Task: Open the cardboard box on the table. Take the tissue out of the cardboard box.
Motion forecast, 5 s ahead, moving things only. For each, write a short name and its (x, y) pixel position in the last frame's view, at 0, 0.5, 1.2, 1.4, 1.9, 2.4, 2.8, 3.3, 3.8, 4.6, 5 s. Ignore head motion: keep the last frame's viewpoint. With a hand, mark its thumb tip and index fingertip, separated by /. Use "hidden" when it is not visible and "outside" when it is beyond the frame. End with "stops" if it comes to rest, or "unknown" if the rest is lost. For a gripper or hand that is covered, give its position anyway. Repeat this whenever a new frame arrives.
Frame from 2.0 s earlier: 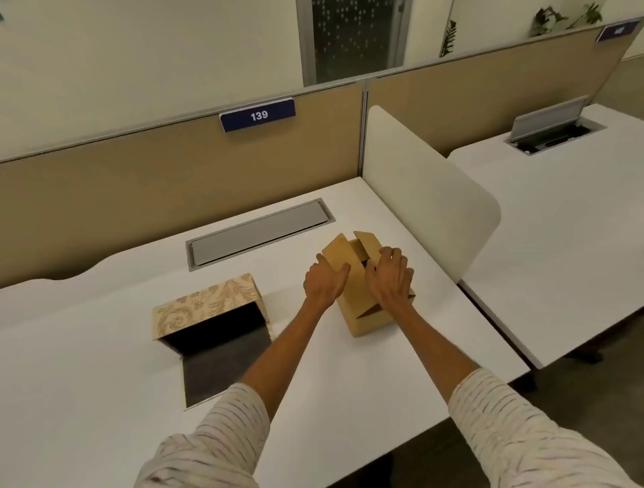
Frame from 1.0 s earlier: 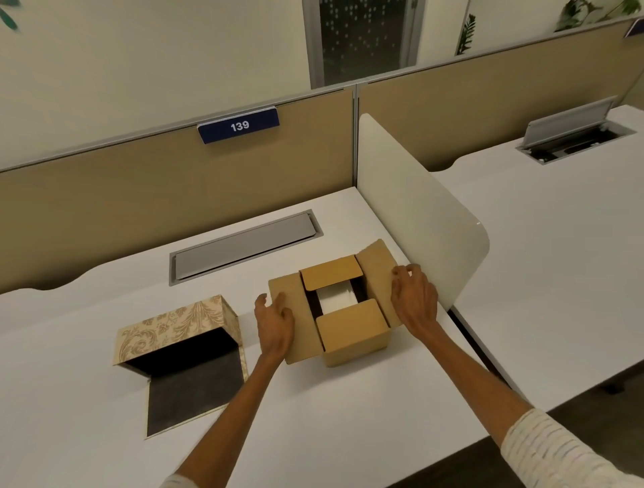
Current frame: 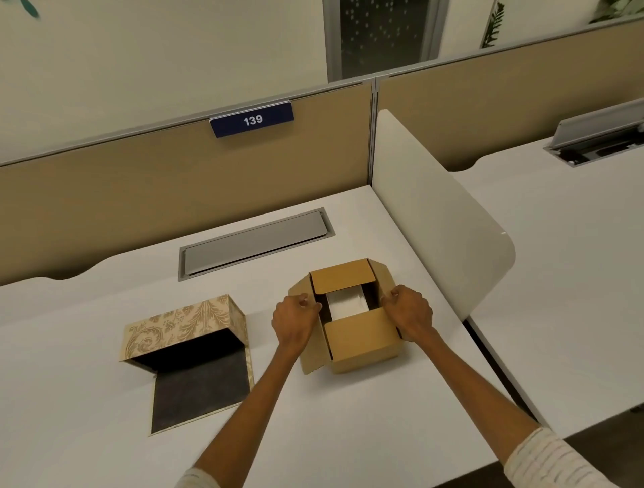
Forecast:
stack of white tissues: (347, 303) (347, 303) (347, 303) (347, 303) (347, 303) (347, 303) (352, 308) (350, 310) (347, 306) (331, 290) (221, 302)
left hand: (318, 303)/(310, 299) (325, 289)/(318, 272) (317, 265)/(317, 250) (317, 269)/(316, 261) (313, 274)/(321, 278) (333, 275)/(327, 269) (349, 281)/(324, 275) (352, 281)/(318, 297) (351, 278)/(326, 294) (308, 246)/(307, 254) (206, 270)/(212, 277)
right hand: (386, 297)/(393, 299) (365, 311)/(362, 313) (371, 362)/(366, 342) (370, 360)/(365, 347) (367, 355)/(364, 352) (360, 337)/(359, 324) (351, 320)/(368, 308) (346, 315)/(357, 320) (339, 315)/(349, 322) (331, 287)/(338, 286) (273, 291)/(281, 283)

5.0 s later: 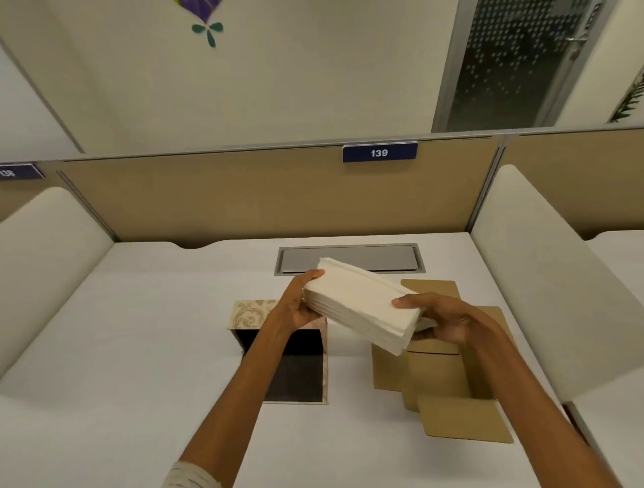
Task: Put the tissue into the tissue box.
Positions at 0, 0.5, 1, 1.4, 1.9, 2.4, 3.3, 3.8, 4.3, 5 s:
stack of white tissues: (361, 304) (286, 326) (264, 354) (272, 355) (278, 354) (279, 356) (272, 351) (274, 352) (274, 352) (267, 359)
floral patterned tissue box: (287, 342) (287, 342) (287, 342) (287, 342) (287, 342) (287, 342) (287, 342) (287, 342) (287, 342) (274, 319)
left hand: (327, 273)/(325, 281) (247, 307)/(254, 312) (232, 345)/(241, 342) (243, 350)/(248, 353) (248, 343)/(246, 349) (247, 341)/(238, 348) (263, 350)/(261, 336) (264, 353)/(259, 341) (264, 352)/(259, 337) (266, 317)/(257, 291)
right hand: (393, 308)/(391, 303) (323, 305)/(324, 311) (303, 338)/(302, 339) (308, 343)/(307, 348) (312, 339)/(318, 344) (312, 339)/(315, 350) (286, 347)/(293, 339) (288, 349)/(295, 336) (286, 348)/(294, 334) (280, 322)/(293, 293)

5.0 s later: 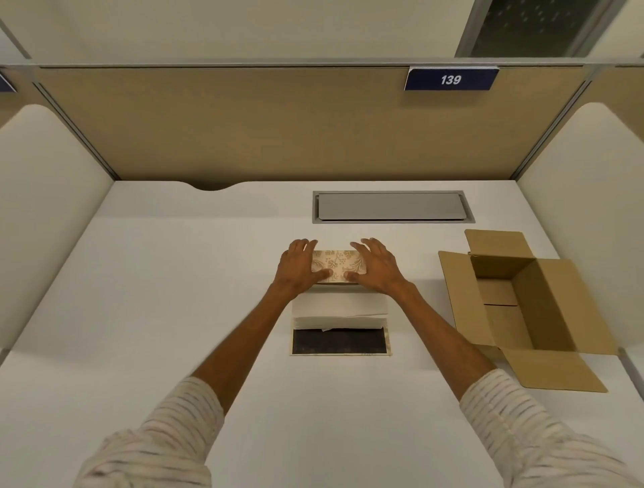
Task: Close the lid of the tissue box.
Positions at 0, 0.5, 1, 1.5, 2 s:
floral patterned tissue box: (338, 272) (338, 270) (338, 294) (338, 312) (339, 317)
left hand: (331, 270)/(314, 241) (333, 272)/(311, 251) (335, 298)/(310, 276) (332, 331)/(308, 297) (326, 343)/(305, 307)
right hand: (346, 275)/(355, 244) (344, 276)/(356, 248) (344, 304)/(359, 273) (347, 336)/(363, 303) (343, 347)/(369, 306)

